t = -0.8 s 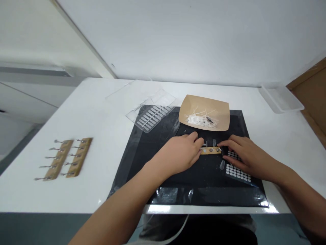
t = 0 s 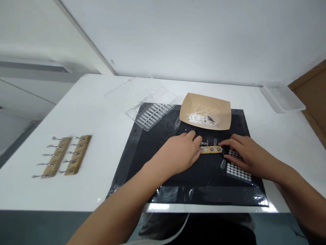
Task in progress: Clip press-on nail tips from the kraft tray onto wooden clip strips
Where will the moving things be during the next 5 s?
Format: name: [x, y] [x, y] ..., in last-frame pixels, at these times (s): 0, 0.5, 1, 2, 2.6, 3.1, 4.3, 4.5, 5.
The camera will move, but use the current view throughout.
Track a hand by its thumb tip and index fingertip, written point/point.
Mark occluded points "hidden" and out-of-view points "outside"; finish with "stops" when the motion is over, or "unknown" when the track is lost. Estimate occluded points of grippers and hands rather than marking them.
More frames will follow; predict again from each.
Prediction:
left hand: [200, 150]/[195, 147] [200, 150]/[195, 147] [199, 150]/[195, 148] [199, 151]/[195, 147] [199, 151]/[195, 147] [198, 152]/[195, 148] [198, 158]/[195, 151] stops

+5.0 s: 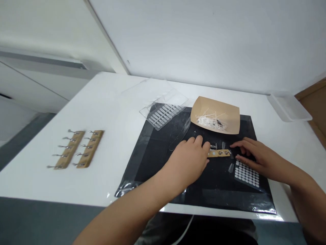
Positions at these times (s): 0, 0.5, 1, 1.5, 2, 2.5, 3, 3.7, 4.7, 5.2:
left hand: [207, 159]/[204, 153] [207, 158]/[204, 150] [207, 158]/[204, 151] [207, 165]/[203, 157] [206, 155]/[201, 146] [216, 158]/[208, 147] [215, 158]/[209, 147] [217, 155]/[209, 146] [216, 154]/[209, 146] [214, 155]/[208, 148]

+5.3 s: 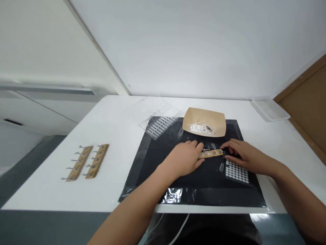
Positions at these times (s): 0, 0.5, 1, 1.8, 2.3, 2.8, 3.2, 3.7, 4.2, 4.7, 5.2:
left hand: [204, 159]/[200, 152] [209, 159]/[200, 151] [205, 154]/[199, 149] [205, 153]/[200, 146] [205, 156]/[200, 142] [166, 204]/[169, 188] [170, 204]/[174, 188] [168, 215]/[173, 201] [170, 215]/[173, 201] [170, 216]/[174, 199] [162, 212]/[165, 205]
right hand: [225, 157]/[221, 151] [221, 156]/[220, 150] [223, 157]/[220, 151] [226, 160]/[227, 157] [232, 159]/[230, 153] [235, 159]/[231, 153] [232, 159]/[232, 160] [234, 161]/[228, 159] [227, 162]/[229, 159] [236, 155]/[229, 152] [234, 156]/[231, 155]

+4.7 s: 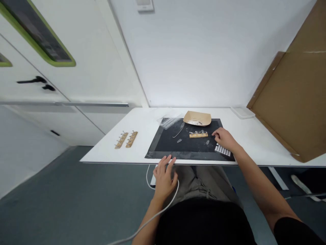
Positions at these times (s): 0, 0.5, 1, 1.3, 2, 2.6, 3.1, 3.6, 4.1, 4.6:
nail file: [179, 131] [179, 131] [178, 129] [179, 129] [172, 109] [194, 116] [194, 117] [193, 117] stops
clear press-on nail tip: [213, 136] [213, 138] [208, 126] [206, 129] [213, 121] [198, 108] [196, 107] [194, 109] stops
left hand: [172, 171]/[175, 159] [168, 159]/[170, 158] [181, 126]/[175, 129] [178, 129]/[175, 132] [174, 113]/[170, 112] [191, 119]/[191, 119] [189, 120]/[190, 123] [189, 121]/[190, 124] [189, 121]/[188, 124] [188, 121]/[187, 122]
right hand: [216, 136]/[212, 135] [215, 137]/[213, 137] [210, 126]/[210, 129] [208, 127]/[209, 131] [214, 120]/[215, 123] [200, 108]/[200, 111] [198, 106]/[198, 109] [194, 109]/[195, 113] stops

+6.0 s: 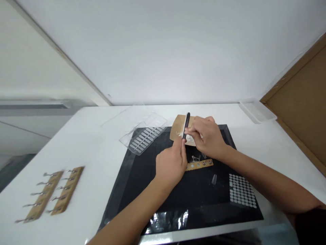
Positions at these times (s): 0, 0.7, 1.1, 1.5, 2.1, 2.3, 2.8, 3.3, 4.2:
nail file: [185, 128] [180, 121] [161, 134] [156, 145] hidden hidden hidden hidden hidden
clear press-on nail tip: [185, 131] [196, 143] [206, 152] [209, 155] hidden hidden hidden hidden hidden
small metal nail holder peg: hidden [195, 158] [195, 158] [195, 158] [195, 157] [194, 157] [192, 157] [192, 158] [197, 169]
left hand: [182, 142]/[180, 140] [174, 135]/[172, 136] [159, 140]/[156, 151] [161, 145]/[153, 153] [187, 158]/[194, 155] [191, 158]/[191, 157] [189, 159]/[187, 159] [190, 159]/[189, 160] [195, 170]/[197, 173]
right hand: [187, 124]/[193, 133] [198, 142]/[203, 146] [212, 156]/[216, 159] [214, 158]/[216, 160] [217, 156]/[218, 161] [219, 158]/[220, 162] [216, 160]/[220, 161] [215, 163]/[213, 162] [207, 173]/[204, 165]

